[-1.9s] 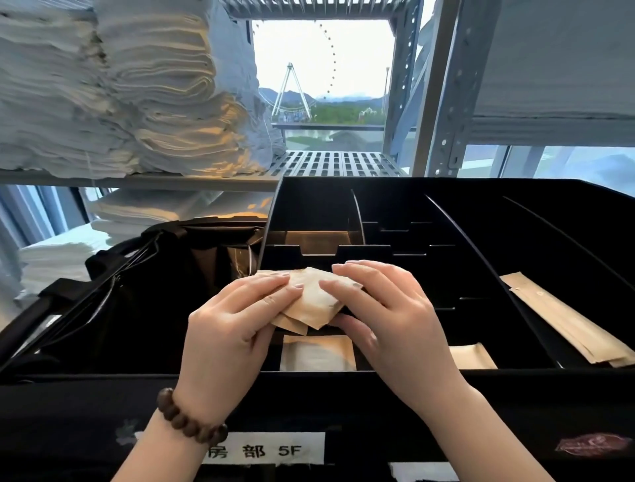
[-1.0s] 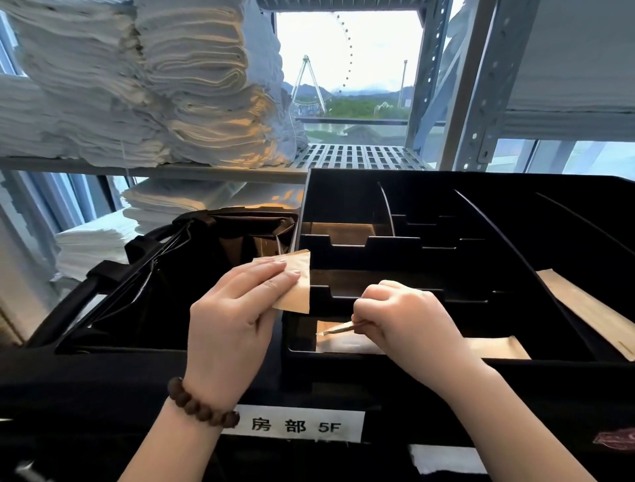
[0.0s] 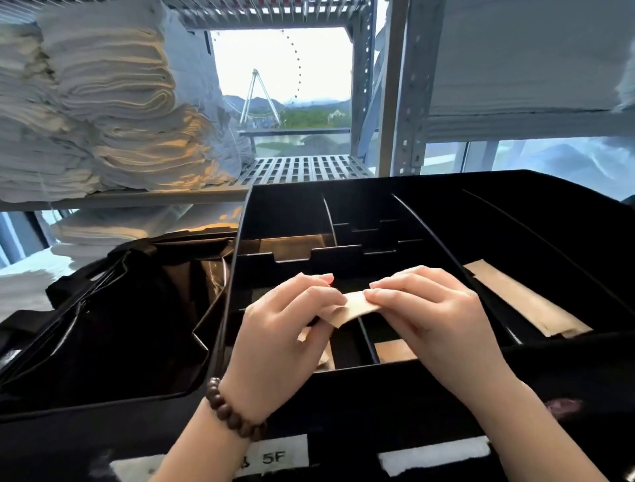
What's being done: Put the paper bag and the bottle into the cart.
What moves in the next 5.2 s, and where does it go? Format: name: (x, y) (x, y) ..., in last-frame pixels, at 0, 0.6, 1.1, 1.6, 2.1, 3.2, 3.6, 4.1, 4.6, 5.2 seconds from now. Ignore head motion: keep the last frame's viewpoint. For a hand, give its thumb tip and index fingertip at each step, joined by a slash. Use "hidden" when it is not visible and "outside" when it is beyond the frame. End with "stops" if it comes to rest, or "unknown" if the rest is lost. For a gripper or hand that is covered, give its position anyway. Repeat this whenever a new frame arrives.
small kraft paper packet printed Stay Dry: (349, 307) (429, 323) (422, 339) stops
left hand: (335, 307)/(337, 298) (396, 344)/(409, 338) (410, 331)/(422, 325) (456, 315)/(438, 307) outside unknown
right hand: (376, 299)/(369, 292) (467, 344)/(460, 333) (447, 330)/(426, 330) (466, 322)/(449, 298) outside unknown

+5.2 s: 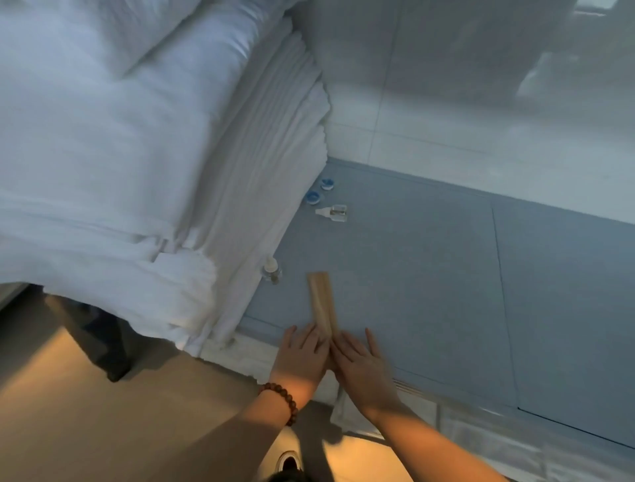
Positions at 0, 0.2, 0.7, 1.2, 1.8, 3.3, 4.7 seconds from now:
long narrow kraft paper packets: (322, 307) (324, 319) (323, 367) outside hidden hidden hidden
left hand: (320, 375)/(323, 344) (326, 357)/(328, 345) (304, 395)/(315, 378) outside unknown
right hand: (336, 385)/(332, 351) (342, 365)/(336, 345) (340, 357)/(331, 332) outside unknown

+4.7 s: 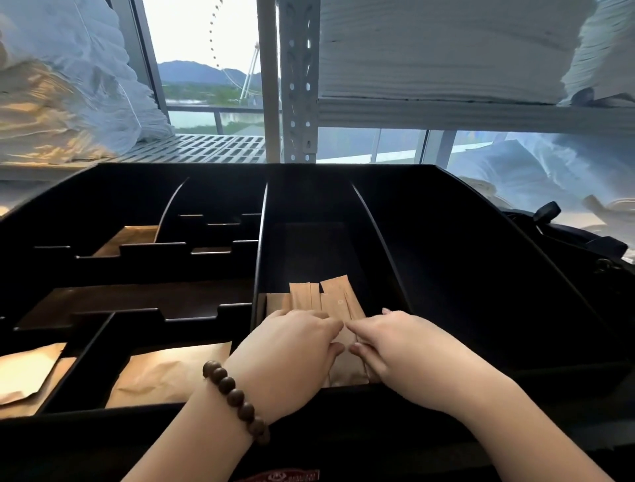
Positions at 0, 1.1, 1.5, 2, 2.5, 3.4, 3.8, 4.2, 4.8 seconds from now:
long narrow kraft paper packets: (310, 313) (296, 348) stops
left hand: (344, 332)/(343, 319) outside unknown
right hand: (345, 340)/(340, 329) outside unknown

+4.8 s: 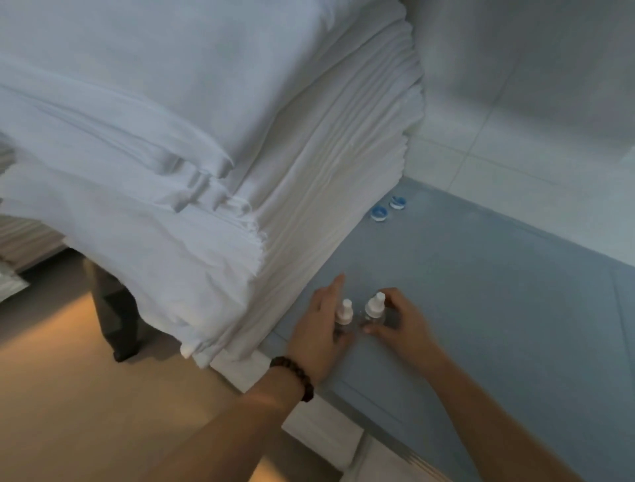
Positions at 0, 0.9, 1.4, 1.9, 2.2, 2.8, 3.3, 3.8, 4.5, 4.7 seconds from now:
small clear bottle with white cap: (343, 316) (174, 431) hidden hidden hidden hidden hidden hidden hidden hidden
small clear bottle with white cap: (374, 311) (218, 403) hidden hidden hidden hidden hidden hidden hidden hidden
left hand: (350, 329)/(346, 274) (210, 479)/(142, 457) unknown
right hand: (363, 332)/(373, 305) (205, 469)/(192, 388) unknown

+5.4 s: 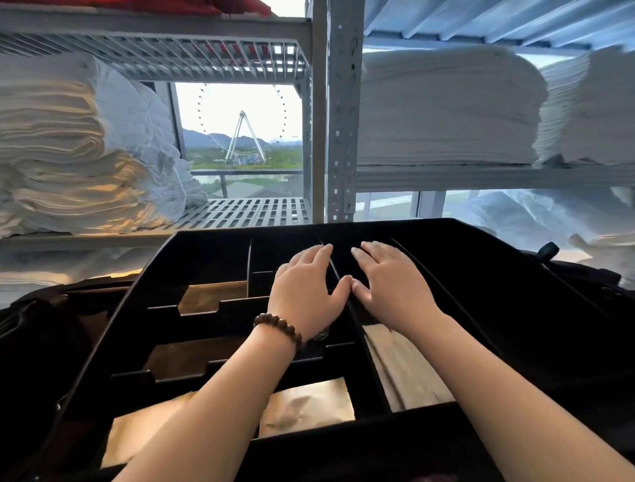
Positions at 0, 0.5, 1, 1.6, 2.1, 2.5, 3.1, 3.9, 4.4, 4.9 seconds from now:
left hand: (349, 271)/(330, 239) (624, 324)/(580, 262) outside unknown
right hand: (346, 276)/(352, 243) outside unknown

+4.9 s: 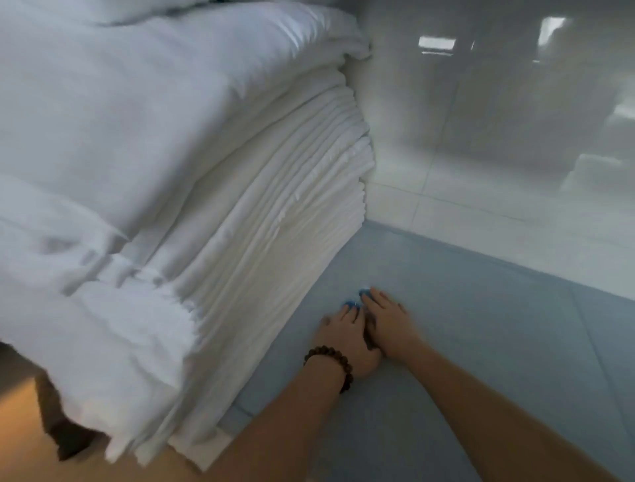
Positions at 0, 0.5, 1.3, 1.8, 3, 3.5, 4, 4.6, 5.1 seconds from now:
small round blue wrapped item: (351, 305) (337, 408) (345, 433) outside hidden hidden hidden hidden hidden
small round blue wrapped item: (364, 293) (379, 399) (388, 432) outside hidden hidden hidden hidden hidden
left hand: (377, 343)/(362, 300) outside/(349, 408) (356, 443)/(345, 394) outside/(191, 467) unknown
right hand: (366, 313)/(363, 288) (386, 445)/(376, 389) (390, 431)/(381, 408) outside unknown

